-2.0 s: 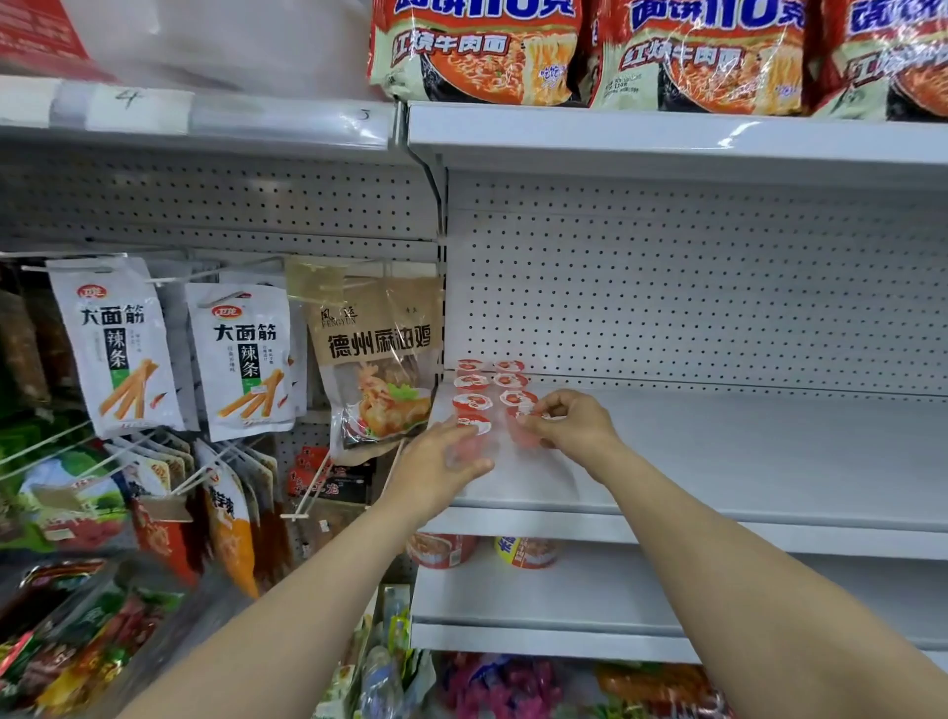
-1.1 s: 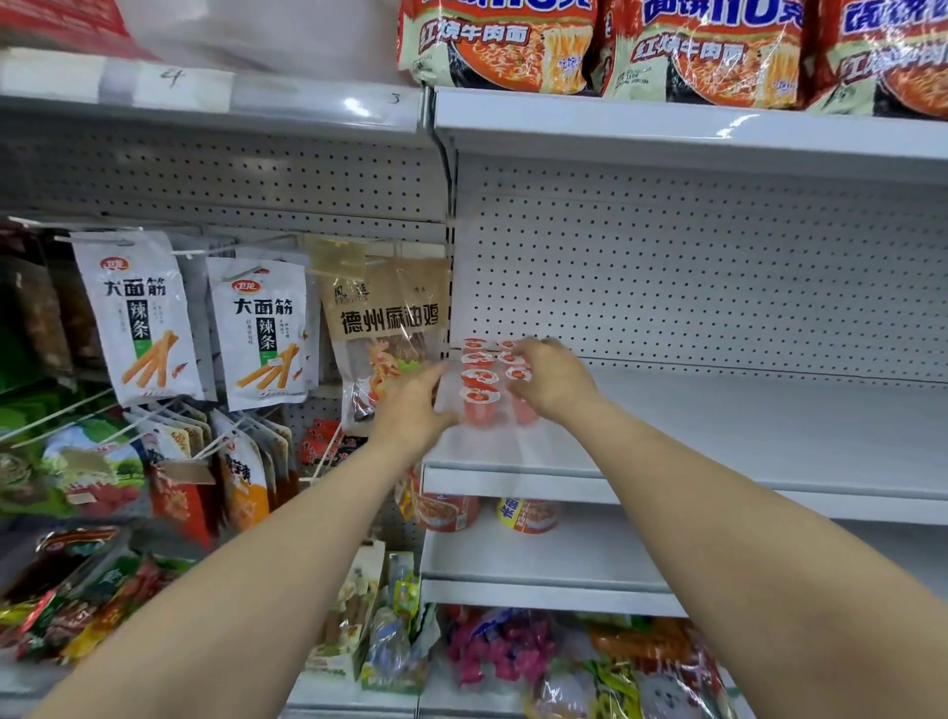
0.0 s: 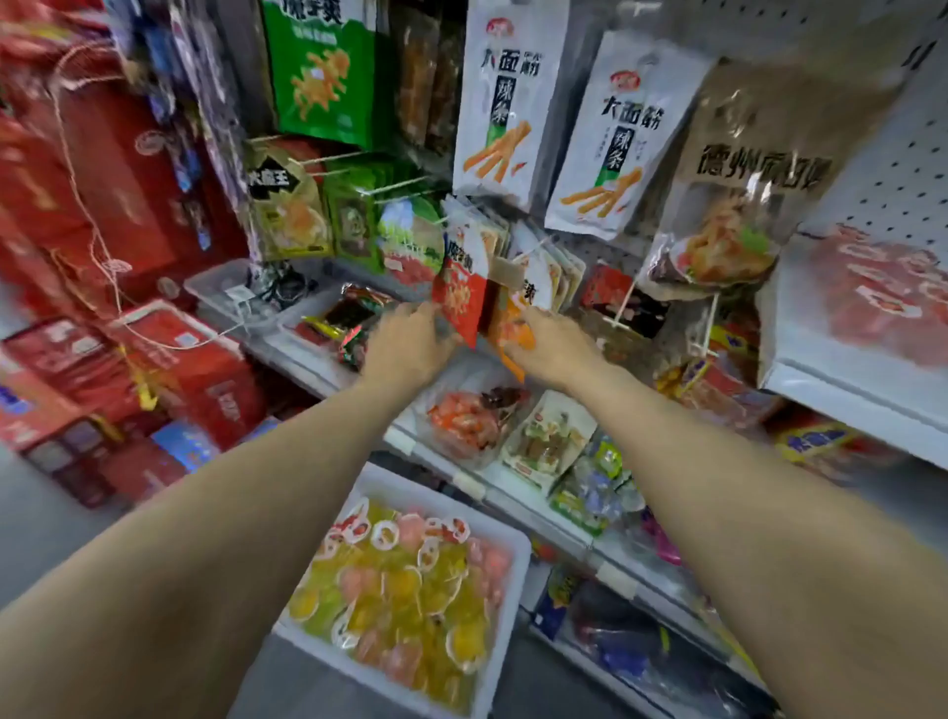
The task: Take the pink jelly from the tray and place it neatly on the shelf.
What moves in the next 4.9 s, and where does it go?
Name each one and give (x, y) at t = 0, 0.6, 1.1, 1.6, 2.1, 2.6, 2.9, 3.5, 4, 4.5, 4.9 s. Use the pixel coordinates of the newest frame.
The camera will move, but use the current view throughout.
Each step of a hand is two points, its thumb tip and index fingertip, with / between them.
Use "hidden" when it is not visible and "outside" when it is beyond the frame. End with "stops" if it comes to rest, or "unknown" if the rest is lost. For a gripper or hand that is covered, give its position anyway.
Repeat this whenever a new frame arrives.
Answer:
pink jelly cup: hidden hidden (409, 537) (403, 548) (418, 499) (580, 404) (826, 340) (891, 358) outside (941, 351) (934, 345)
pink jelly cup: hidden hidden (355, 585) (352, 582) (361, 515) (496, 452) (692, 406) (901, 335) outside outside outside
left hand: (457, 336)/(434, 318) (379, 532)/(355, 524) (375, 568)/(338, 564) (372, 570)/(342, 565) (381, 527)/(360, 508) (490, 424)/(492, 430) (675, 370)/(671, 375) (880, 330)/(834, 297) outside/(943, 276) outside (940, 351)/(923, 331)
right hand: (499, 340)/(515, 318) (433, 525)/(443, 514) (399, 546)/(399, 517) (397, 546)/(410, 540) (410, 484)/(422, 483) (579, 378)/(591, 384) (826, 310)/(864, 318) (878, 348)/(900, 338) outside outside outside

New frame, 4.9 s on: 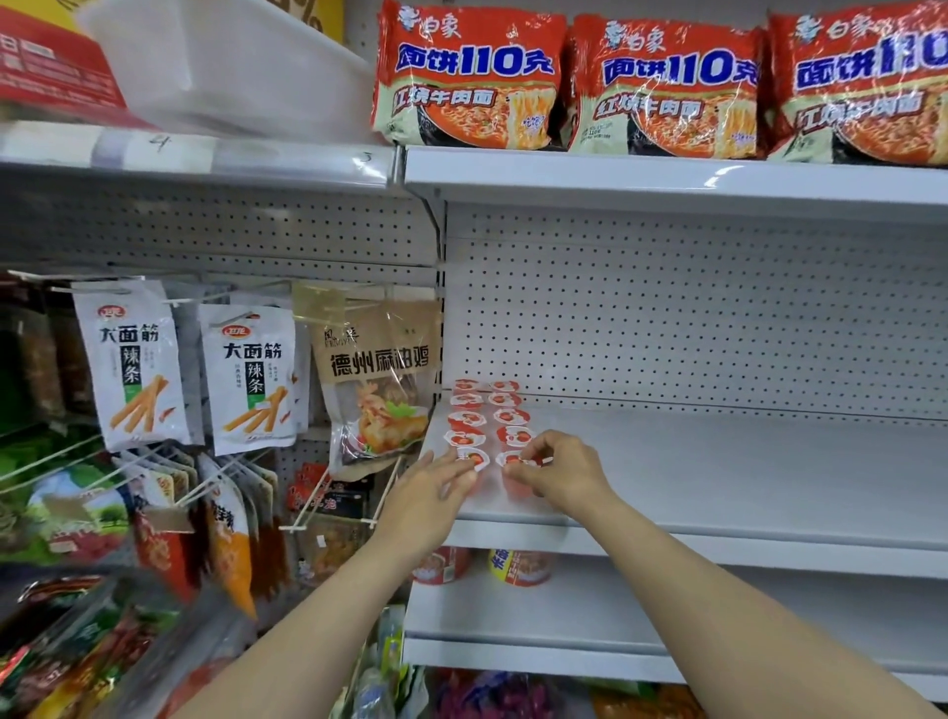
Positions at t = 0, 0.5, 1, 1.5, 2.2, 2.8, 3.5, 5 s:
pink jelly cup: outside outside outside outside outside outside outside (582, 428)
pink jelly cup: outside outside outside outside outside outside outside (522, 468)
left hand: (474, 470)/(475, 454) (473, 470)/(468, 445) (305, 437)/(295, 399) (95, 613)/(90, 579) outside outside outside (535, 457)/(504, 448)
right hand: (499, 467)/(524, 462) (501, 461)/(529, 439) (341, 423)/(367, 395) (148, 582)/(192, 536) outside outside outside (582, 408)/(583, 413)

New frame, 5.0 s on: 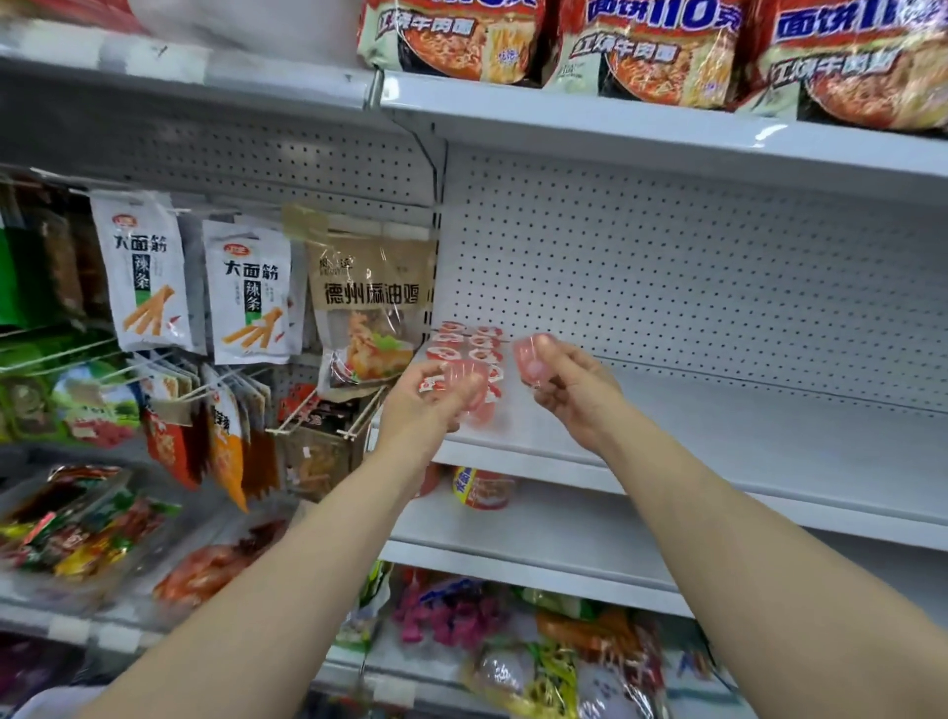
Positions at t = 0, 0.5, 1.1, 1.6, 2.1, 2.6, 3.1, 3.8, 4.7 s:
pink jelly cup: (532, 360) (531, 327) (532, 363) (526, 344) (532, 334) (535, 336) (531, 342) stops
pink jelly cup: (462, 381) (474, 332) (485, 315) (486, 313) (530, 300) (558, 326) (563, 349) stops
left hand: (477, 375)/(455, 368) (492, 338)/(474, 319) (503, 325)/(485, 301) (502, 325)/(482, 300) (544, 304)/(510, 288) (549, 332)/(535, 326) (527, 352)/(535, 339) (491, 283)/(469, 273) (162, 389)/(130, 397)
right hand: (532, 341)/(536, 348) (535, 310)/(549, 319) (523, 359)/(533, 356) (516, 341)/(525, 337) (545, 286)/(528, 296) (561, 318)/(564, 316) (564, 345)/(568, 338) (526, 276)/(538, 260) (201, 400)/(227, 377)

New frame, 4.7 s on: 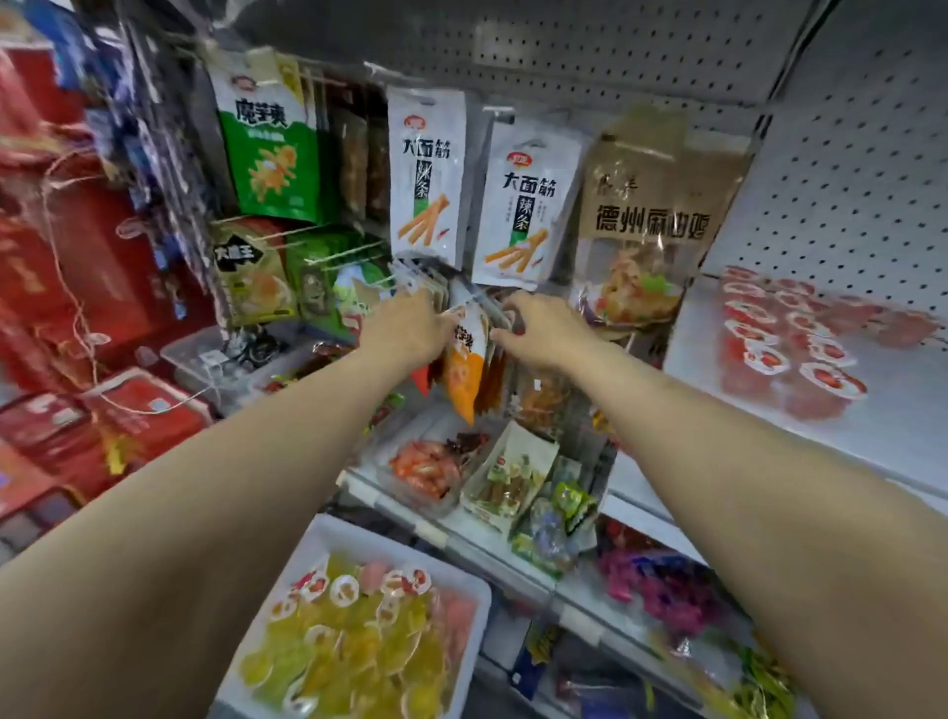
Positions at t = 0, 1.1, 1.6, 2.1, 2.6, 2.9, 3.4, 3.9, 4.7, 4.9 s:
pink jelly cup: (419, 581) (411, 573) (404, 579) (403, 581) (408, 586) (400, 598) (387, 590) (484, 423) outside outside
pink jelly cup: hidden (313, 586) (313, 586) (313, 586) (312, 587) (319, 594) (323, 580) (420, 432) (823, 339) (847, 339)
left hand: (454, 312)/(422, 314) (385, 559)/(367, 555) (390, 574)/(378, 563) (364, 600)/(347, 595) (329, 578)/(288, 582) (335, 589)/(306, 582) (342, 566)/(317, 573) (430, 418)/(420, 419) (850, 332)/(812, 310) (877, 342)/(826, 308)
right hand: (489, 330)/(505, 307) (404, 589)/(403, 567) (408, 607)/(399, 571) (396, 589)/(404, 580) (403, 591)/(410, 584) (400, 592)/(405, 589) (392, 579)/(398, 578) (492, 406)/(498, 412) outside (914, 352)/(938, 346)

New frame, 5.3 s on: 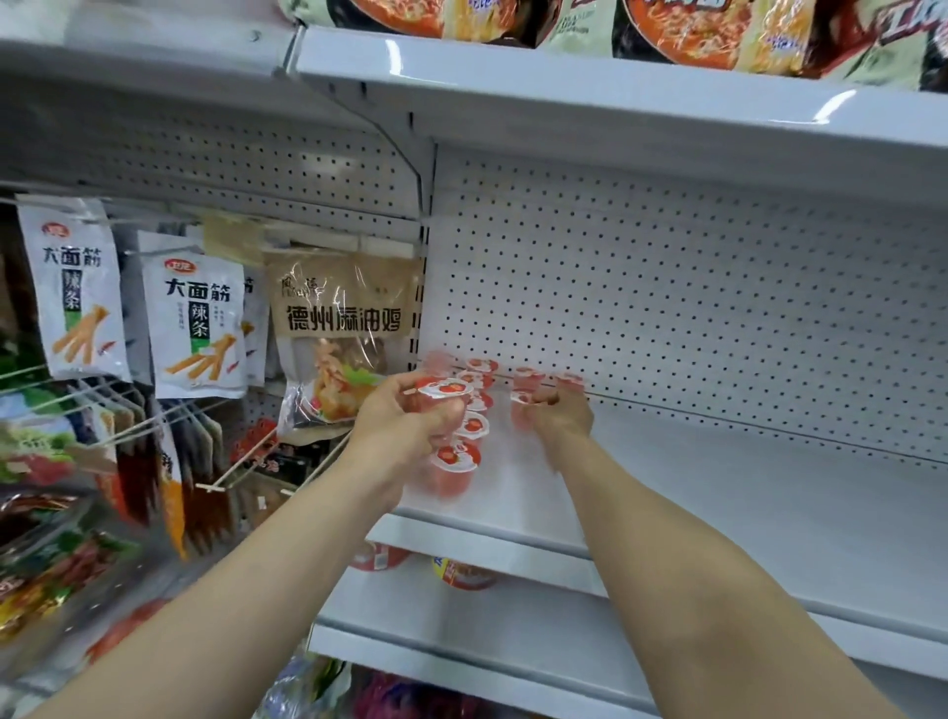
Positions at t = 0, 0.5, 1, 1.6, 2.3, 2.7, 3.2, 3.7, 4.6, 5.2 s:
pink jelly cup: (446, 400) (513, 372) (585, 377) (578, 397) stops
left hand: (464, 407)/(437, 376) (523, 367)/(497, 356) (566, 409)/(547, 378) (540, 427)/(536, 388) (505, 371)/(495, 324) (349, 323)/(314, 293) (6, 452)/outside outside outside outside
right hand: (519, 400)/(530, 405) (535, 345)/(533, 349) (585, 366)/(589, 367) (570, 394)/(578, 387) (551, 368)/(561, 352) (392, 319)/(413, 298) (63, 436)/(119, 409) outside outside outside

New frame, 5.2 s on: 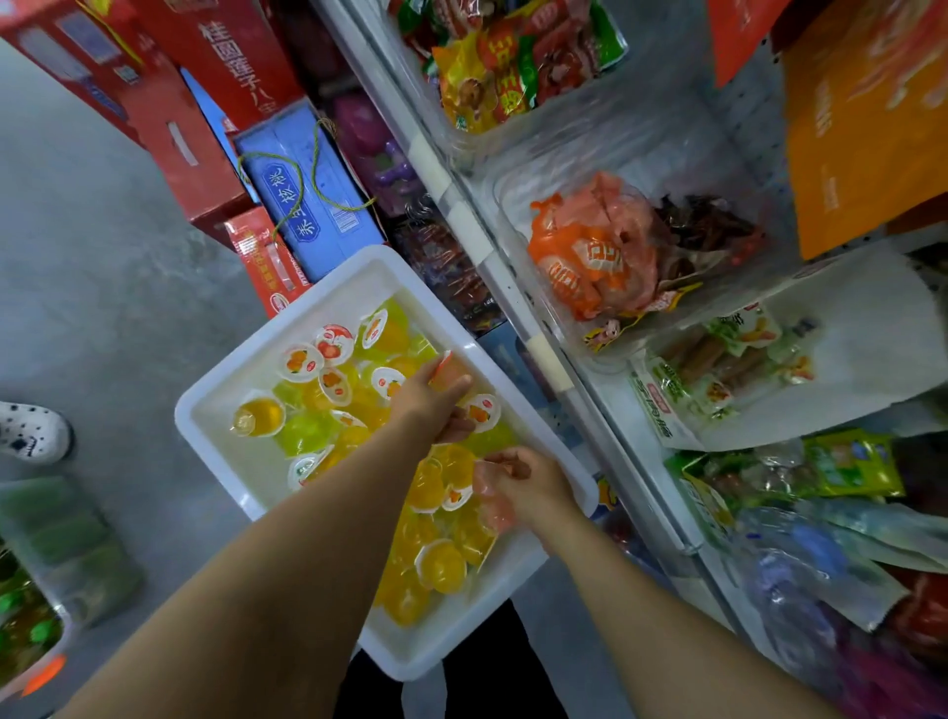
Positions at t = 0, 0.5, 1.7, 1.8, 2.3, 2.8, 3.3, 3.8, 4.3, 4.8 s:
pink jelly cup: (447, 375) (395, 421) hidden hidden hidden hidden hidden hidden hidden hidden
left hand: (472, 377)/(444, 359) (424, 428)/(400, 404) unknown

